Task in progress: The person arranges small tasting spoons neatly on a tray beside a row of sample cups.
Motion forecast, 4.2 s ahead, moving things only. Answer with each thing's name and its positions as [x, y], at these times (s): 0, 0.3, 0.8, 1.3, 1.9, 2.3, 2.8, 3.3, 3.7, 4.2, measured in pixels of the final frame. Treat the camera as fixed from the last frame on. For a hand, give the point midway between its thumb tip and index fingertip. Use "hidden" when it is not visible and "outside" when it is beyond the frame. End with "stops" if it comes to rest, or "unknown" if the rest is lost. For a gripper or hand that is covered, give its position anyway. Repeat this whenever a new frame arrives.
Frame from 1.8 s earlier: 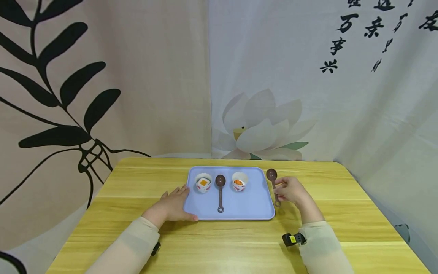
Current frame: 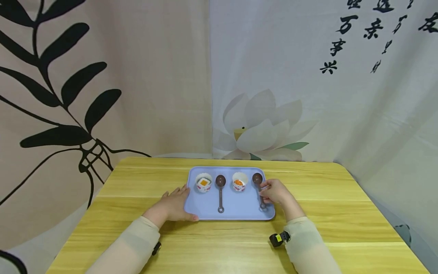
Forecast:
right hand: [256, 191] [255, 192] [254, 192] [254, 193] [253, 193] [254, 193] [255, 193] [257, 193] [261, 192] [265, 192]

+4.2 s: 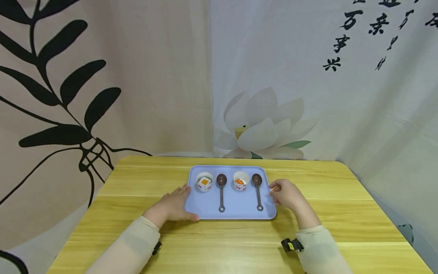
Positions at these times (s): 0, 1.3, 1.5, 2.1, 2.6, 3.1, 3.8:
right hand: [267, 191] [279, 188] [282, 188] [290, 184] [300, 184] [307, 179] [314, 172]

